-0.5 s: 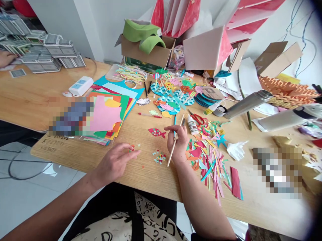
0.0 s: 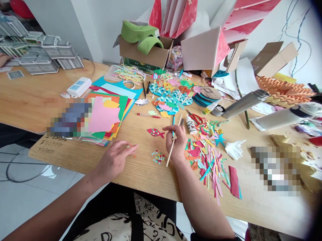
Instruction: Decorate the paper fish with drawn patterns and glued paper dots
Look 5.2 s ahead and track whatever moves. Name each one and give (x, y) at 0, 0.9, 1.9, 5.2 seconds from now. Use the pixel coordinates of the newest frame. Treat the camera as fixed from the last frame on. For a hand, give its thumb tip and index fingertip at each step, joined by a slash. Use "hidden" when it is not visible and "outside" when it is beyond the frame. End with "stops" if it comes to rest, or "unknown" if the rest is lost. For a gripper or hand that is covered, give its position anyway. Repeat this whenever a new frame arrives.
thin wooden stick: (174, 141) (175, 140) (178, 161) (174, 162)
left hand: (125, 152)/(141, 144) (124, 149)/(139, 143) (136, 146)/(142, 138) (140, 132)/(151, 120)
right hand: (171, 132)/(165, 130) (172, 132)/(165, 130) (178, 154)/(170, 150) unknown

